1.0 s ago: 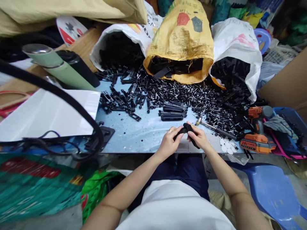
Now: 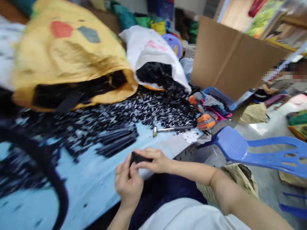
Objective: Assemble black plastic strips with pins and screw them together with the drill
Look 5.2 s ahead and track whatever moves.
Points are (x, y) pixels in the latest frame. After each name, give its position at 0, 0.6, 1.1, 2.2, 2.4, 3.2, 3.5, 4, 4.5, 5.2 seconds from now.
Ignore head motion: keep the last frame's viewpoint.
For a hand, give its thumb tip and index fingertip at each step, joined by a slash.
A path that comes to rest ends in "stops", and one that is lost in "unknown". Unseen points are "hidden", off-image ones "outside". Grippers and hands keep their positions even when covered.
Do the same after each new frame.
wide black plastic channel strip: (142, 158) (141, 158) (135, 160) (127, 165) (127, 165) (127, 168) (125, 171) (125, 172) (145, 159) (143, 160)
short black plastic link: (132, 160) (124, 163) hidden (134, 175) stops
forked black plastic strip: hidden hidden (159, 98) (119, 154) (117, 156) (148, 159) (146, 161) (144, 161) (157, 156) (157, 153)
left hand: (132, 164)/(128, 153) (129, 162)/(124, 153) (136, 162)/(136, 151) (115, 152)/(110, 154) (109, 155)/(104, 157) (152, 167)/(143, 154) (149, 167)/(141, 157) (148, 165)/(141, 161) (150, 128)/(153, 126) (116, 169)/(121, 166)
right hand: (133, 168)/(129, 150) (139, 145)/(134, 139) (164, 97)/(165, 98) (141, 137)/(141, 139) (145, 134)/(140, 132) (156, 161)/(158, 155) (152, 162)/(156, 156) (151, 160)/(154, 154) (162, 153)/(162, 147) (152, 120)/(148, 121)

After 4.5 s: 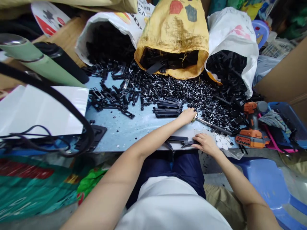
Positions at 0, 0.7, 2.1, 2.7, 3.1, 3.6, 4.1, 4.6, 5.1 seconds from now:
wide black plastic channel strip: (177, 139) (175, 138) (174, 137) (175, 138) (174, 139) (175, 143) (178, 179) (165, 117) (165, 121)
forked black plastic strip: (192, 143) (194, 141) (194, 141) (190, 141) (192, 141) (188, 147) (189, 187) (174, 117) hidden
left hand: (192, 116)/(195, 116) (161, 133)/(163, 133) (160, 136)/(163, 134) (168, 139)/(170, 134) (182, 145)/(182, 135) (179, 145)/(172, 142) (164, 187)/(183, 162) (175, 124)/(175, 116) (144, 98)/(141, 98)
right hand: (192, 143)/(193, 138) (197, 111)/(193, 110) (189, 116)/(188, 115) (185, 139)/(182, 137) (186, 145)/(182, 137) (187, 151)/(195, 145) unknown

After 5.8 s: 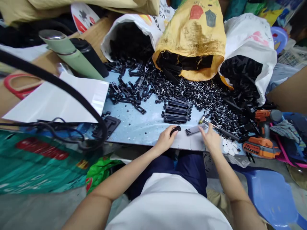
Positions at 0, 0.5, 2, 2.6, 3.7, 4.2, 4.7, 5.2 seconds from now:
wide black plastic channel strip: (195, 130) (192, 135) (181, 135) (175, 140) (179, 137) stops
short black plastic link: (176, 130) (183, 133) hidden hidden (173, 143) stops
forked black plastic strip: hidden hidden (196, 146) (193, 146) (200, 142) stops
left hand: (176, 131)/(178, 128) (185, 133)/(188, 126) (182, 137)/(188, 134) (190, 149)/(189, 142) (155, 104)/(158, 103) (168, 131)/(165, 131) (171, 132)/(168, 132) (167, 135)/(171, 134)
right hand: (200, 126)/(208, 122) (193, 133)/(190, 124) (200, 149)/(201, 146) (198, 148)/(197, 145) (198, 119)/(197, 119) (196, 118)/(196, 117) (192, 137)/(190, 137) (192, 140)/(189, 138)

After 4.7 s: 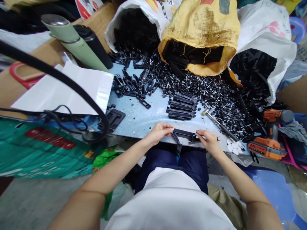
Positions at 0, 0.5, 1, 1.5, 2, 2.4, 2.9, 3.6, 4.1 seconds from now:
wide black plastic channel strip: (184, 134) (184, 133) (183, 134) (182, 135) (186, 138) (193, 180) (182, 130) (178, 125) (178, 125)
short black plastic link: (177, 140) (177, 140) hidden hidden hidden (182, 178) hidden hidden hidden
forked black plastic strip: (204, 139) (204, 139) (204, 138) (200, 138) (200, 141) (203, 188) (191, 134) (190, 125) (190, 125)
wide black plastic channel strip: hidden hidden hidden hidden hidden hidden hidden (186, 75) (203, 135)
short black plastic link: hidden hidden hidden hidden hidden hidden hidden (151, 81) (185, 138)
left hand: (175, 129)/(173, 128) (172, 131)/(175, 131) (192, 142)/(193, 132) (193, 142)/(191, 134) (188, 141)/(187, 136) (184, 163)/(187, 171) (187, 137)/(188, 129) (154, 86)/(158, 86) (185, 141)/(187, 136)
right hand: (197, 135)/(195, 134) (197, 137)/(193, 136) (196, 141)/(193, 135) (197, 140)/(193, 134) (199, 147)/(206, 142) (208, 176)/(199, 174) (190, 95)/(189, 93) (184, 81)/(186, 78) (200, 139)/(203, 132)

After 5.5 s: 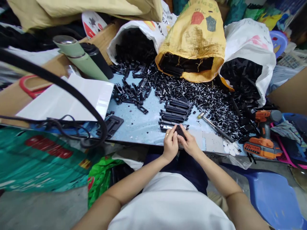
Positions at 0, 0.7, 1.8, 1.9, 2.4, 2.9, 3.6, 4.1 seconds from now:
wide black plastic channel strip: (181, 133) (177, 135) (173, 139) (173, 139) (173, 141) (185, 141) stops
short black plastic link: (175, 133) hidden hidden hidden hidden hidden (178, 146) (178, 146)
forked black plastic strip: hidden (218, 114) (194, 145) (194, 145) (193, 144) (198, 146) (206, 144) (201, 145)
left hand: (174, 133)/(176, 125) (177, 136)/(184, 133) (188, 150)/(185, 136) (189, 149)/(186, 137) (189, 148)/(185, 140) (198, 131)/(200, 127) (174, 130)/(173, 133) (176, 136)/(173, 133)
right hand: (177, 138)/(176, 125) (218, 121)/(219, 119) (195, 146)/(195, 144) (195, 147)/(197, 144) (198, 143)/(195, 143) (200, 147)/(201, 143) (208, 114)/(207, 115) (198, 138)/(195, 137)

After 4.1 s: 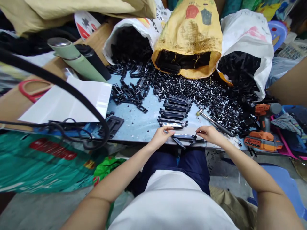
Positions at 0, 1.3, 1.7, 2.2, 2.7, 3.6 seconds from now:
wide black plastic channel strip: (185, 137) (181, 136) (182, 135) (188, 179) (175, 137) (191, 192)
short black plastic link: (179, 142) hidden hidden (176, 177) (176, 182) (177, 192)
forked black plastic strip: (201, 141) (198, 138) (198, 137) (193, 188) (187, 143) (200, 206)
left hand: (176, 133)/(174, 130) (192, 144)/(189, 135) (190, 141)/(187, 133) (175, 166)/(178, 174) (177, 133)/(169, 136) (173, 188)/(179, 178)
right hand: (198, 134)/(195, 134) (195, 142)/(191, 136) (197, 142)/(199, 135) (205, 185)/(198, 173) (185, 142)/(193, 140) (210, 199)/(199, 184)

